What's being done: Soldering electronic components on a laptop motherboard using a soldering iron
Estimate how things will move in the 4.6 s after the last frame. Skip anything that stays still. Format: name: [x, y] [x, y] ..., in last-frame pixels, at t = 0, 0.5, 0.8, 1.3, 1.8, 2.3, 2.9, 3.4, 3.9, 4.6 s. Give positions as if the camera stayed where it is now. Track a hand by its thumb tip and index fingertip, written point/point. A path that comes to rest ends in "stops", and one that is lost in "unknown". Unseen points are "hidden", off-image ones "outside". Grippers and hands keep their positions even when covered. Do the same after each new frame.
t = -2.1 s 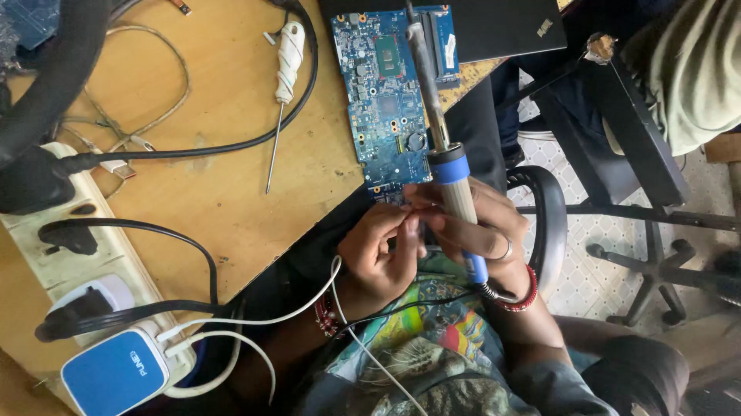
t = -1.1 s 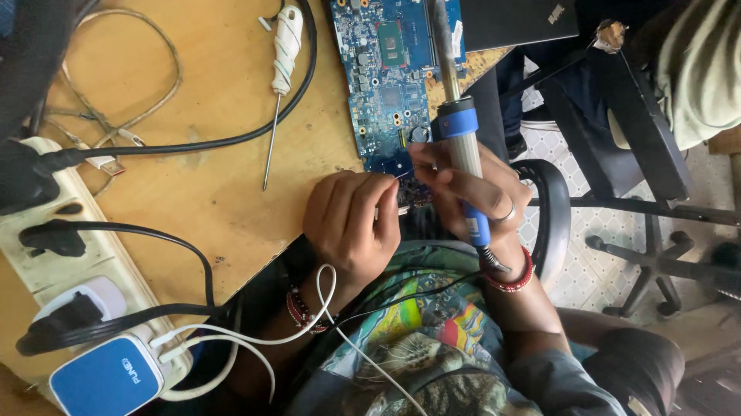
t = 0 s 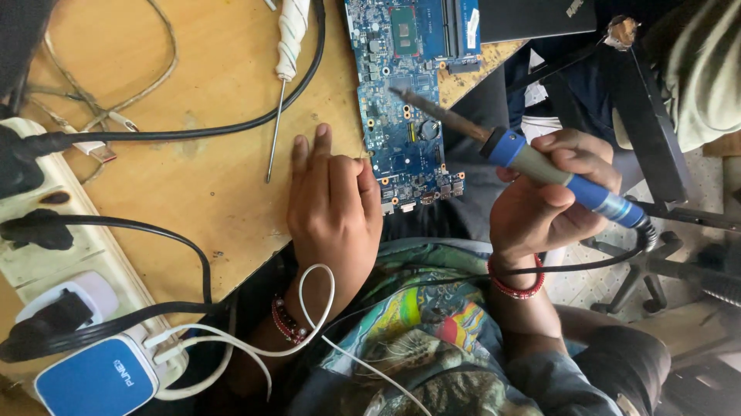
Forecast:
blue and grey soldering iron: [512, 151] [490, 156] [489, 153] [486, 158] [481, 168] [480, 169] [474, 176] stops
right hand: [563, 202]/[562, 165] [552, 182]/[539, 154] [550, 181]/[538, 154] [546, 185]/[532, 162] [538, 200]/[528, 176] [540, 204]/[529, 180] [527, 217]/[517, 189] [532, 215]/[521, 185] [532, 216]/[522, 187] [535, 205]/[523, 184]

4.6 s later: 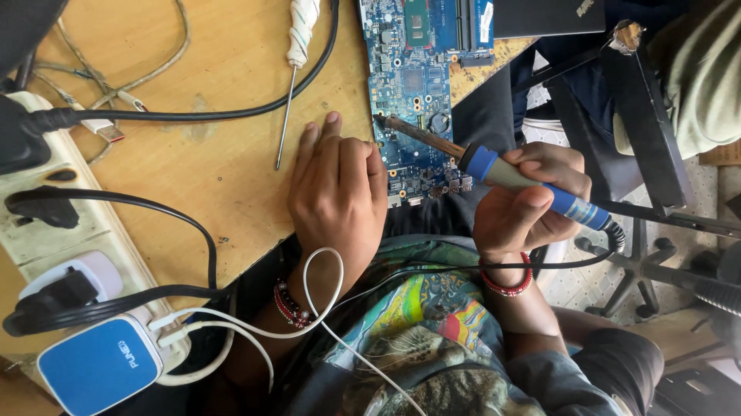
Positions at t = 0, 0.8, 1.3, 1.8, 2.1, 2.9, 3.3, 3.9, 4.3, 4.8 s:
blue and grey soldering iron: [489, 168] [490, 165] [491, 165] [496, 162] [492, 163] [481, 177] [484, 174] [509, 157] [518, 154] [528, 154]
left hand: [367, 143]/[366, 168] [368, 144]/[367, 169] [367, 143]/[366, 169] [367, 143]/[365, 166] [367, 143]/[366, 165] [366, 141]/[366, 169] [364, 142]/[362, 167] [358, 139]/[362, 157] [423, 202]/[423, 196] [476, 271]/[459, 265]
right hand: [547, 197]/[533, 177] [548, 188]/[534, 170] [549, 192]/[535, 173] [557, 192]/[542, 174] [553, 191]/[537, 171] [531, 211]/[521, 188] [538, 206]/[526, 186] [572, 200]/[555, 169] [584, 195]/[561, 165] [590, 195]/[572, 165]

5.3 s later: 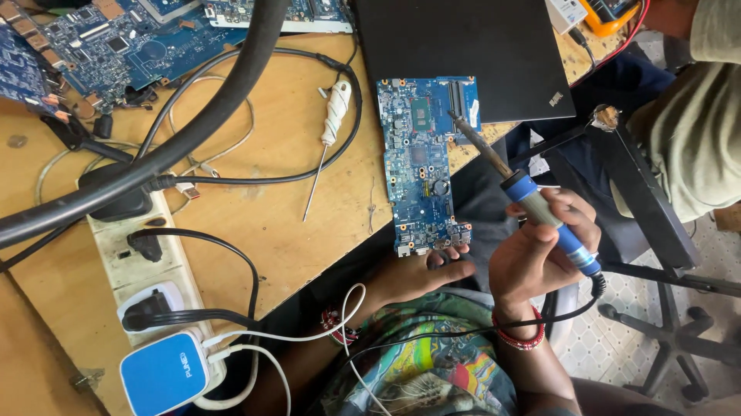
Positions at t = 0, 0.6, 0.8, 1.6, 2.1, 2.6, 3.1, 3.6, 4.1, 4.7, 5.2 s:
blue and grey soldering iron: [523, 192] [512, 203] [509, 203] [500, 214] [496, 221] [494, 222] [490, 220] [490, 220] [491, 221] [492, 215] [494, 222]
left hand: [474, 262]/[458, 263] [452, 238]/[465, 214] [461, 243]/[462, 211] [455, 241]/[460, 207] [460, 239]/[476, 246] [456, 240]/[466, 252] [456, 238]/[462, 250] stops
right hand: [551, 232]/[561, 214] [521, 225]/[548, 217] [519, 225]/[543, 218] [529, 236]/[540, 224] [527, 239]/[536, 229] [519, 237]/[529, 228] [515, 237]/[526, 227] [517, 236]/[527, 228] [518, 238]/[528, 230] [523, 229]/[527, 218] [522, 239]/[531, 230]

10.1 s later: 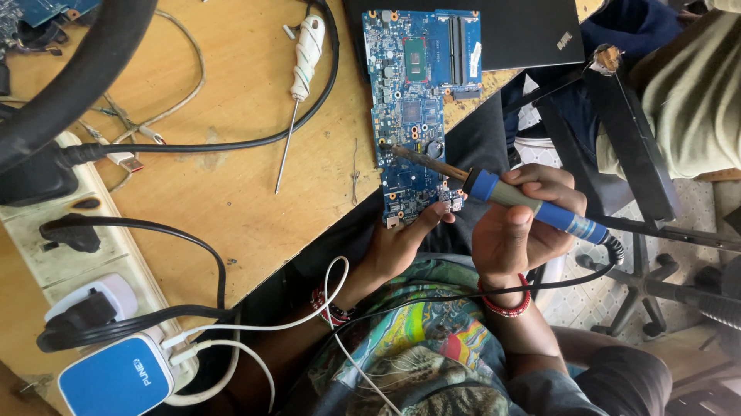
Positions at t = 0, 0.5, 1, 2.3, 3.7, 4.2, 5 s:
blue and grey soldering iron: [492, 190] [487, 189] [489, 189] [443, 196] [497, 187] stops
blue L-shaped laptop motherboard: [411, 109] [412, 109] [411, 110] [363, 121] [417, 111] stops
left hand: [457, 205]/[460, 206] [451, 209]/[455, 207] [459, 206]/[462, 207] [413, 213]/[425, 221] [459, 205]/[464, 217] stops
right hand: [521, 208]/[533, 196] [515, 208]/[528, 196] [520, 204]/[530, 195] [473, 216]/[476, 201] [529, 204]/[535, 193] stops

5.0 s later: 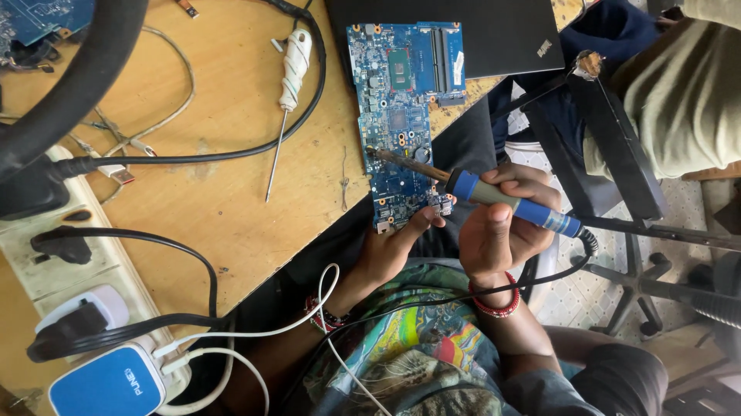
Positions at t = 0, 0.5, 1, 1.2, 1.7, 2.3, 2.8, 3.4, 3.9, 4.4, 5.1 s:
blue and grey soldering iron: [472, 188] [472, 189] [470, 187] [470, 187] [472, 188] [488, 170] [481, 172] [477, 168] [476, 171] [476, 175] [475, 177]
left hand: [443, 207]/[445, 220] [444, 204]/[447, 217] [447, 207]/[452, 216] [446, 206]/[452, 215] [448, 207]/[453, 217] [435, 212]/[438, 184] [441, 206]/[451, 203] [440, 208]/[449, 189] [442, 212]/[454, 223] stops
right hand: [505, 205]/[510, 193] [505, 205]/[509, 193] [504, 203]/[509, 191] [502, 204]/[509, 192] [503, 204]/[512, 192] [525, 186]/[542, 173] [519, 180]/[534, 168] [517, 174]/[531, 162] [515, 176]/[529, 165] [515, 181]/[529, 169] [518, 187]/[531, 174]

